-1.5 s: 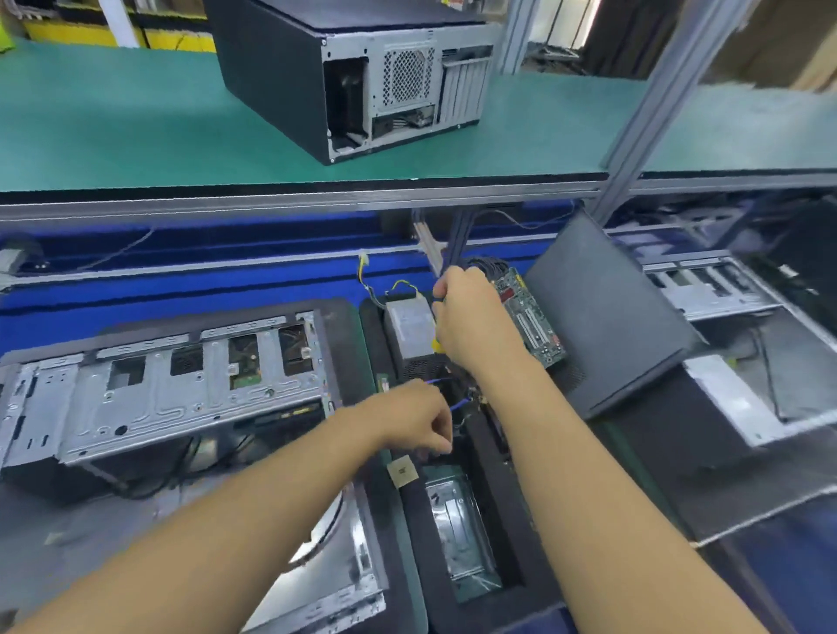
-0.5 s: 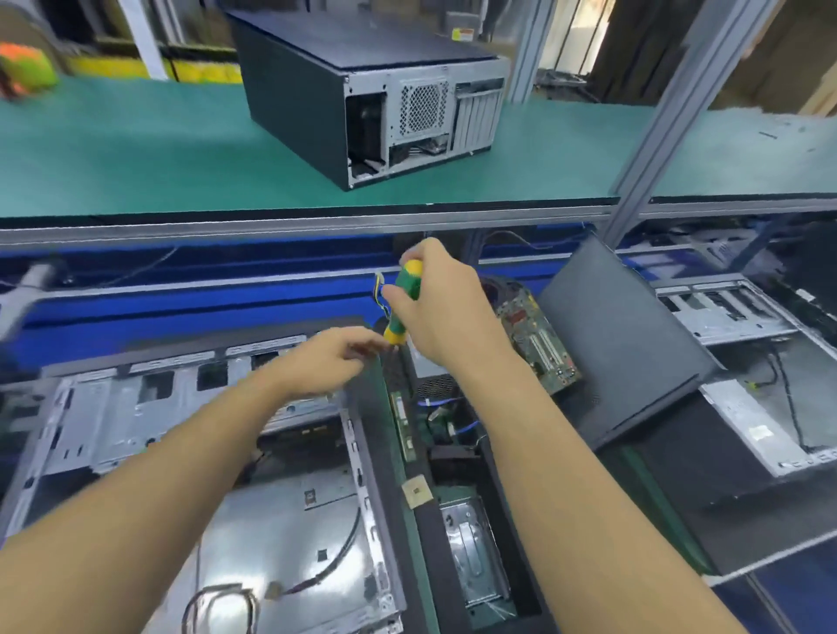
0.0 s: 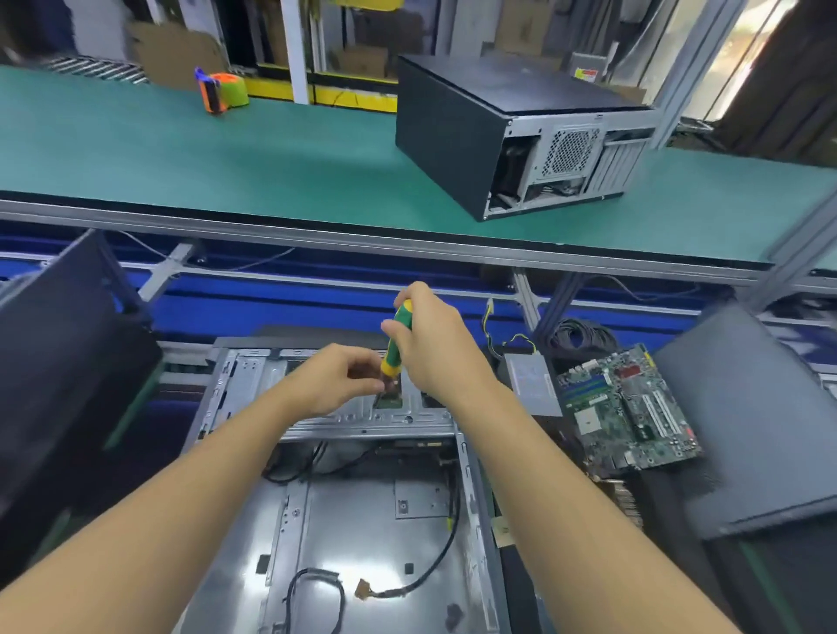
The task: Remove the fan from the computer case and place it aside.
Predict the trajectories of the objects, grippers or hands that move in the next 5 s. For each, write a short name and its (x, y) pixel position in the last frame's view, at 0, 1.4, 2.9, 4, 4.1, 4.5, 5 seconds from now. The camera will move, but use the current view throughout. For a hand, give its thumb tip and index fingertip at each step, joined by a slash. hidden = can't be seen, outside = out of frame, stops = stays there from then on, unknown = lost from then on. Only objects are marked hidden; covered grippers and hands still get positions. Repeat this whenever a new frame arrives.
green and yellow screwdriver: (396, 345) (380, 353) (385, 356) (376, 345) (375, 348) (379, 368) (373, 337)
left hand: (382, 388)/(393, 380) (384, 407)/(381, 398) (387, 381)/(394, 360) (396, 387)/(393, 372) (388, 384)/(395, 377) (396, 388)/(385, 366) (392, 389)/(374, 370)
right hand: (388, 317)/(397, 308) (358, 343)/(368, 321) (378, 351)/(378, 339) (373, 342)/(350, 325) (380, 351)/(344, 335) (363, 328)/(379, 323) (340, 328)/(366, 312)

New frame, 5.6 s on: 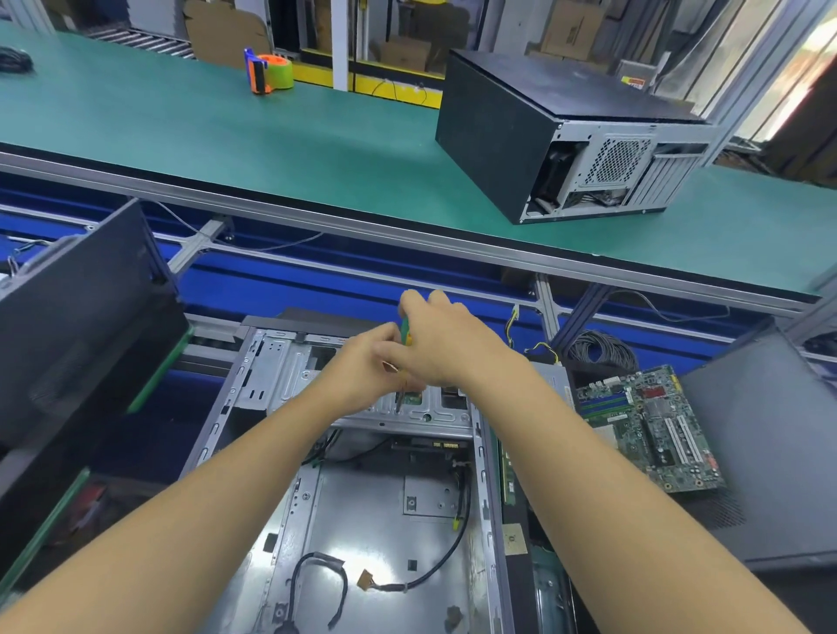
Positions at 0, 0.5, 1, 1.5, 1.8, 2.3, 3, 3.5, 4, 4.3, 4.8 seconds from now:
green and yellow screwdriver: (405, 335) (408, 336) (407, 337) (407, 335) (406, 326) (403, 373) (403, 348) (410, 371) (432, 350) (481, 339) (642, 433)
left hand: (425, 387)/(409, 358) (408, 375)/(412, 352) (412, 378)/(422, 347) (407, 382)/(410, 360) (425, 389)/(423, 367) (429, 395)/(424, 371) (381, 408)/(394, 399) (400, 411)/(397, 408) (394, 399)/(392, 399) (429, 402)/(431, 395) (579, 576)/(579, 573)
right hand: (381, 340)/(409, 323) (397, 348)/(393, 326) (412, 351)/(398, 330) (411, 341)/(393, 325) (384, 322)/(423, 322) (386, 323)/(416, 327) (403, 359)/(390, 329) (417, 337)/(402, 320) (440, 319)/(428, 299) (475, 319)/(483, 312) (632, 414)/(652, 419)

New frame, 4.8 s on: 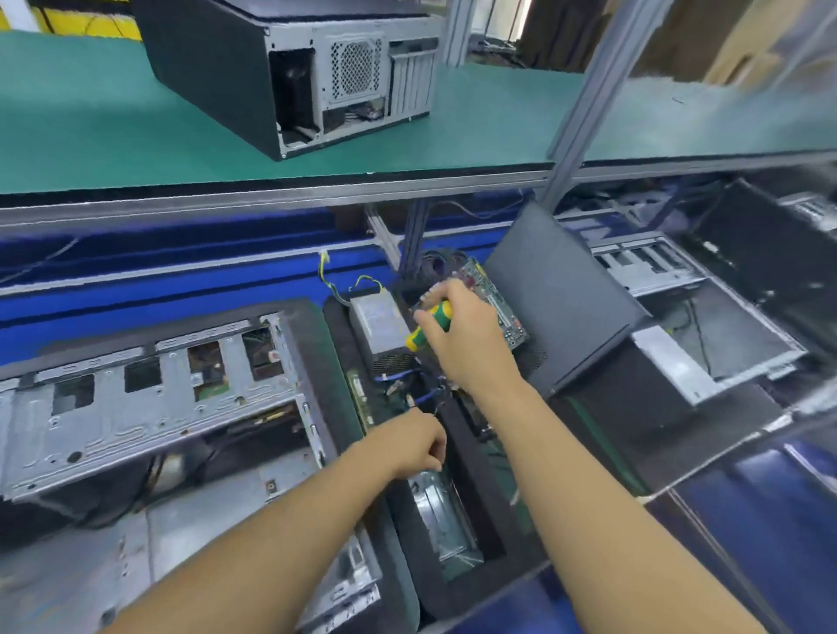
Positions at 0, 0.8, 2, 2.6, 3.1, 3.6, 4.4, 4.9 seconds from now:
green and yellow screwdriver: (430, 325) (441, 335) (268, 289) (251, 299) (257, 297) (239, 284) (245, 286) (254, 301)
left hand: (433, 465)/(433, 463) (407, 416)/(409, 422) (266, 347)/(273, 346) (256, 350)/(268, 332) (268, 324)/(281, 306) (257, 317)/(261, 308) (270, 317)/(261, 295) (237, 361)/(212, 393)
right hand: (418, 313)/(433, 310) (422, 315)/(442, 313) (245, 263)/(264, 267) (222, 268)/(244, 271) (234, 279)/(251, 275) (235, 289)/(230, 298) (250, 287)/(225, 284) (229, 260)/(253, 256)

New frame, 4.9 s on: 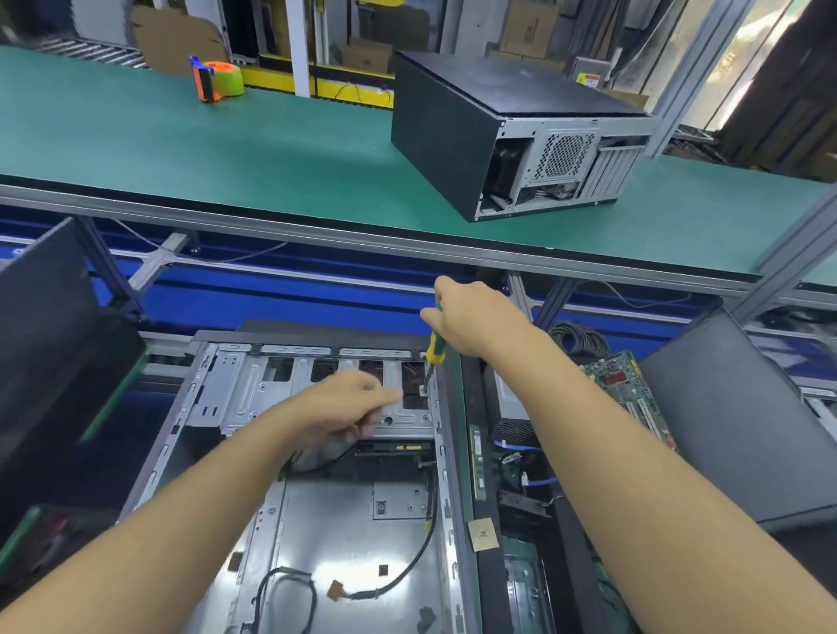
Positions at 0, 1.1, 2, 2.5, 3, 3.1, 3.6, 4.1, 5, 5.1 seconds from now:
green and yellow screwdriver: (435, 344) (433, 353) (428, 353) (428, 350) (429, 347) (428, 350) (436, 355) (439, 355) (431, 358) (427, 360)
left hand: (404, 389)/(377, 409) (387, 429)/(391, 418) stops
right hand: (429, 305)/(446, 306) (438, 314)/(431, 329) (427, 329)/(417, 313) (439, 335)/(416, 325) (441, 336)/(412, 327) (422, 337)/(419, 316) (416, 318)/(441, 295) (429, 299)/(448, 290) (432, 309)/(437, 302) (431, 327)/(420, 315)

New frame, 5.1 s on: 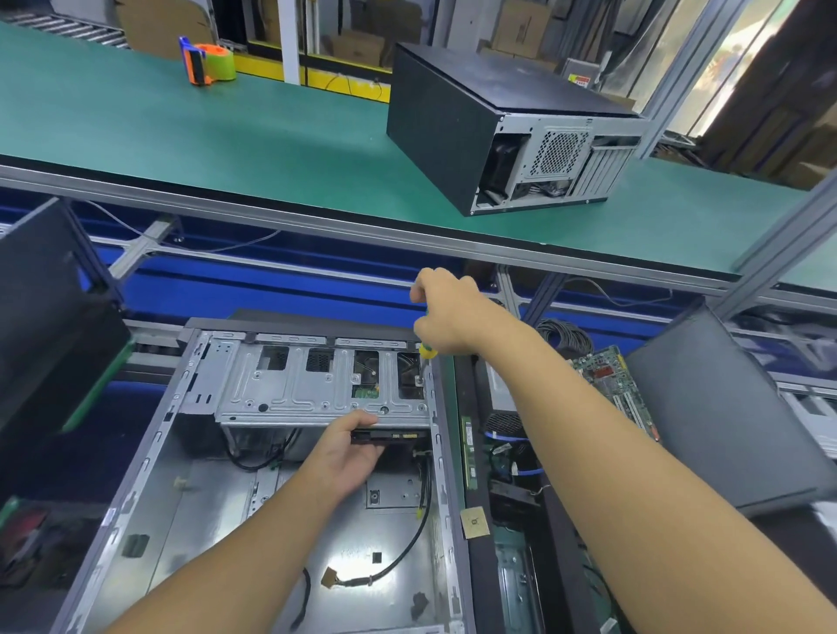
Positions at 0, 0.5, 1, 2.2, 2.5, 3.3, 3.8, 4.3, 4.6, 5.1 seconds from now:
green and yellow screwdriver: (426, 349) (425, 353) (432, 348) (429, 349) (431, 337) (441, 337) (451, 315) hidden hidden hidden
right hand: (431, 317)/(420, 304) (415, 320)/(420, 295) (420, 294)/(443, 284) (414, 314)/(426, 298) (437, 328)/(412, 305) (439, 318)/(425, 303) (448, 285)/(441, 264) (420, 381)/(423, 373) (418, 374)/(425, 369) (429, 373)/(430, 374)

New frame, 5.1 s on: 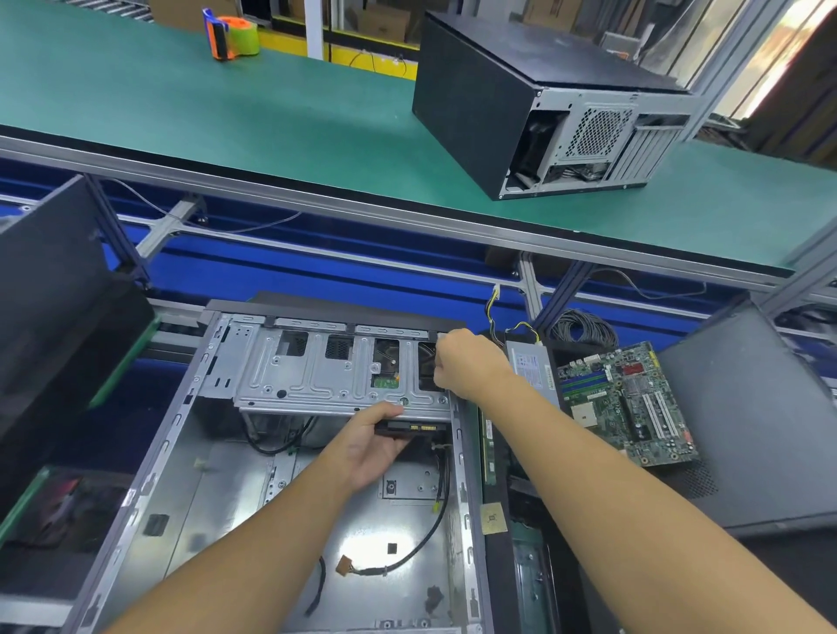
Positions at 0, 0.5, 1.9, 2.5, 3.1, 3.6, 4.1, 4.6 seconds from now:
green and yellow screwdriver: hidden (531, 403) (662, 506) (594, 432) hidden hidden hidden hidden
hard drive with green circuit board: (407, 414) (407, 414) (407, 414) (407, 414) (408, 407) (411, 437) (385, 525) (346, 440)
left hand: (409, 409)/(418, 400) (417, 469)/(395, 491) (546, 562)/(540, 555) (507, 415)/(515, 425) (410, 428)/(413, 415) (411, 450)/(416, 440) (361, 545)/(383, 497) (338, 474)/(334, 438)
right hand: (450, 364)/(452, 366) (485, 359)/(486, 363) (649, 472)/(632, 459) (581, 398)/(559, 387) (463, 405)/(441, 392) (472, 404)/(451, 391) (453, 394)/(442, 389) (439, 387)/(469, 376)

